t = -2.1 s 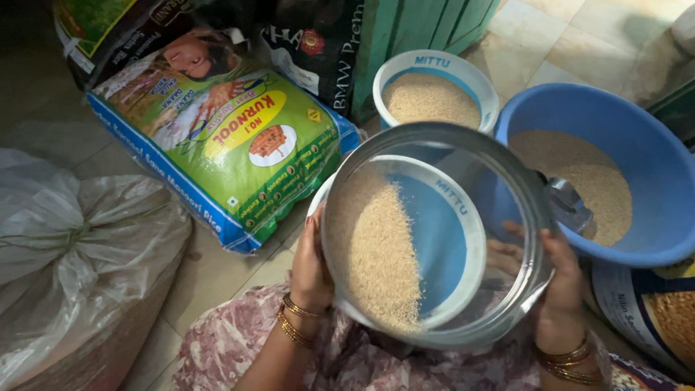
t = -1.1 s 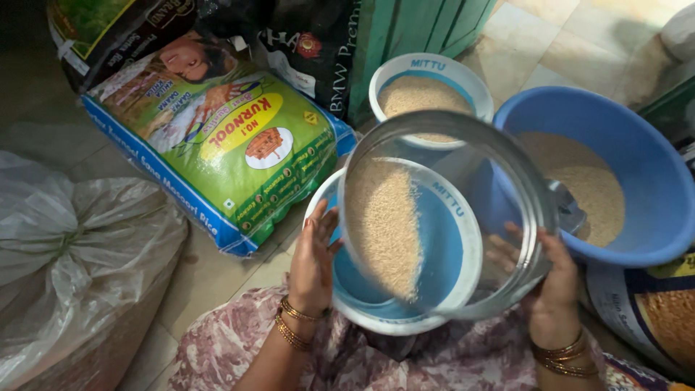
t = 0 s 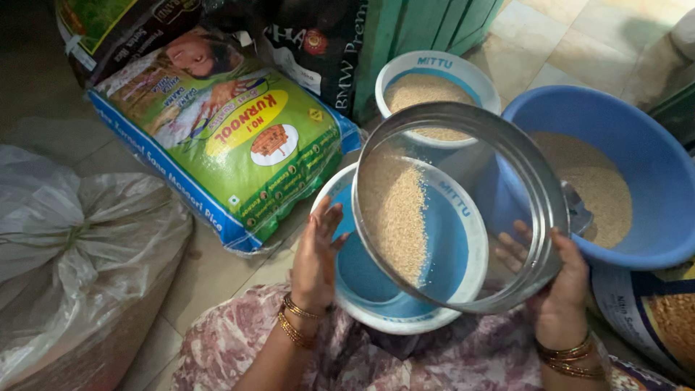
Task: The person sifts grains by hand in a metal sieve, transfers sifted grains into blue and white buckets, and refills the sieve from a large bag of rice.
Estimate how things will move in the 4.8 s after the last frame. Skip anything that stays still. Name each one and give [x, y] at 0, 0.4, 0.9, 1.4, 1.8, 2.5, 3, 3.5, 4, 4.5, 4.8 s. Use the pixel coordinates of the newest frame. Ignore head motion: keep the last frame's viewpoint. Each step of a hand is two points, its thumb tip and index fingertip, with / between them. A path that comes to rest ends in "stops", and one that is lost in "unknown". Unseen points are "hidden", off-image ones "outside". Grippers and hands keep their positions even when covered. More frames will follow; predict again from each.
round metal sieve: [460, 207] [460, 205] [435, 236] [445, 234] [446, 236] [434, 242] [442, 230] [463, 206] [452, 217] [430, 239] [440, 223]
right hand: [557, 232]/[534, 218] [558, 231]/[536, 217] [542, 234]/[523, 218] [558, 233]/[535, 216] [558, 235]/[537, 217] [551, 234]/[524, 218] [552, 229]/[509, 225] [563, 235]/[539, 221] [553, 236]/[532, 222] [540, 234]/[513, 218] [546, 235]/[524, 220]

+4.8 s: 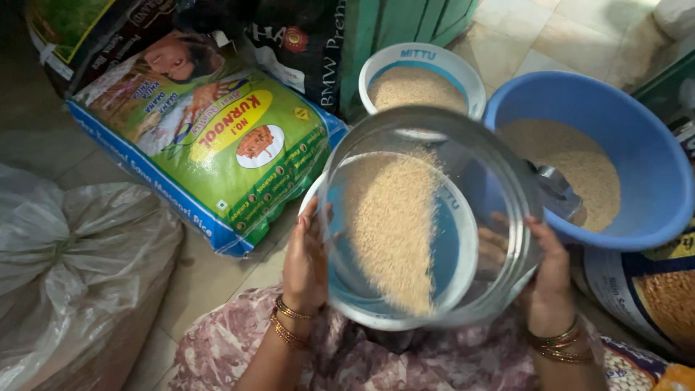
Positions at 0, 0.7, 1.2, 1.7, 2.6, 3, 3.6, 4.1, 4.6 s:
round metal sieve: [431, 216] [453, 196] [439, 207] [422, 236] [445, 215] [446, 210] [423, 223] [431, 225] [454, 201]
right hand: [538, 223]/[515, 210] [547, 222]/[529, 206] [538, 222]/[524, 205] [534, 223]/[497, 217] [553, 221]/[515, 214] [552, 222]/[529, 210] [535, 221]/[518, 205] [542, 222]/[522, 205] [553, 220]/[535, 207]

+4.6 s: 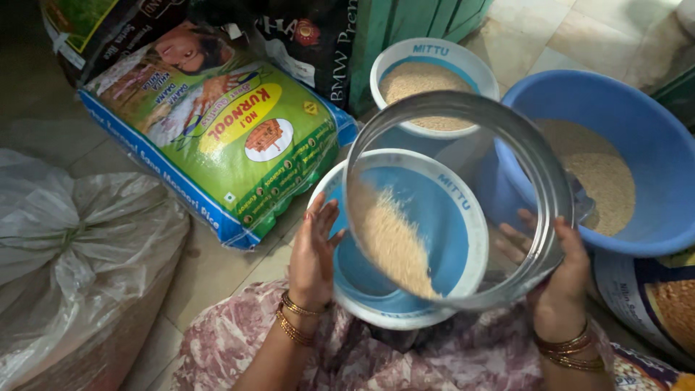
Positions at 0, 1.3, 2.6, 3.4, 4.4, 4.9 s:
round metal sieve: [459, 200] [438, 215] [437, 227] [442, 218] [438, 219] [431, 232]
right hand: [559, 221]/[542, 207] [547, 223]/[525, 208] [553, 226]/[516, 213] [553, 221]/[515, 211] [545, 225]/[526, 208] [542, 226]/[511, 210]

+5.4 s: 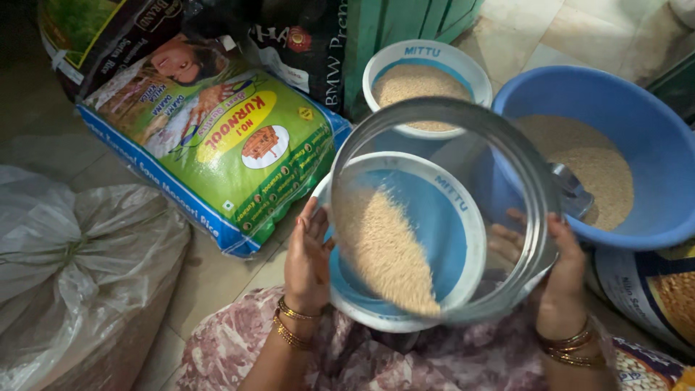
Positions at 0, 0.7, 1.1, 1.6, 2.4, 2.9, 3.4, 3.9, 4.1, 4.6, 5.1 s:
round metal sieve: [445, 211] [431, 229] [439, 222] [455, 201] [455, 199] [439, 213] [424, 230] [445, 212] [433, 219] [430, 231] [450, 203]
right hand: [551, 219]/[517, 209] [546, 222]/[522, 211] [552, 218]/[526, 204] [561, 219]/[529, 208] [557, 220]/[533, 206] [545, 222]/[523, 207] [537, 223]/[519, 203] [553, 220]/[531, 209] [544, 220]/[526, 204] [548, 220]/[515, 207] [559, 217]/[519, 208]

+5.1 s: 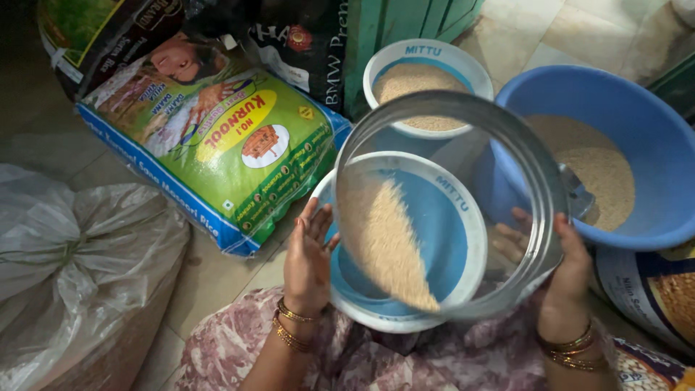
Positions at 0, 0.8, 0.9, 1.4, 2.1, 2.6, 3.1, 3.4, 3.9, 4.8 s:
round metal sieve: [452, 204] [443, 210] [446, 206] [442, 211] [441, 199] [423, 221] [430, 222] [452, 198] [442, 223] [439, 228]
left hand: [297, 220]/[318, 197] [336, 226]/[333, 203] [334, 227]/[332, 200] [317, 219]/[335, 194] [305, 222]/[326, 196] [321, 243]/[315, 201] [318, 246]/[315, 192] [301, 224]/[310, 189] [303, 222]/[317, 192] [304, 221]/[323, 193]
right hand: [561, 219]/[521, 209] [547, 235]/[543, 200] [551, 230]/[540, 202] [548, 225]/[523, 211] [595, 169]/[561, 134] [551, 190]/[534, 176] [541, 213]/[527, 169] [559, 205]/[535, 179] [558, 201]/[537, 184] [554, 200]/[527, 182]

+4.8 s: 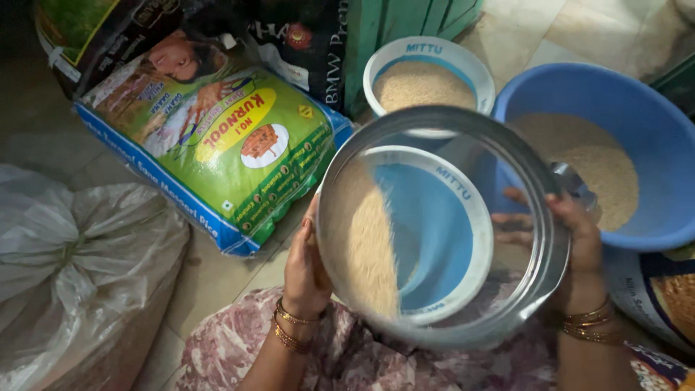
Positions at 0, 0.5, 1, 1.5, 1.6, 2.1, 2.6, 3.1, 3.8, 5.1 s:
round metal sieve: [443, 226] [448, 208] [444, 215] [445, 214] [459, 188] [438, 225] [450, 204] [448, 202] [445, 197] [439, 177]
left hand: [306, 220]/[325, 191] [305, 220]/[325, 193] [308, 220]/[329, 200] [307, 223]/[329, 199] [306, 223]/[325, 200] [310, 225]/[335, 205] [310, 225]/[332, 202] [309, 223]/[332, 203] [319, 226]/[345, 203] [335, 231]/[325, 196]
right hand: [560, 197]/[531, 179] [564, 195]/[535, 181] [562, 200]/[535, 187] [563, 196]/[532, 176] [570, 194]/[542, 182] [558, 197]/[527, 181] [568, 194]/[534, 180] [561, 195]/[539, 188] [557, 199]/[529, 178] [544, 209]/[530, 183]

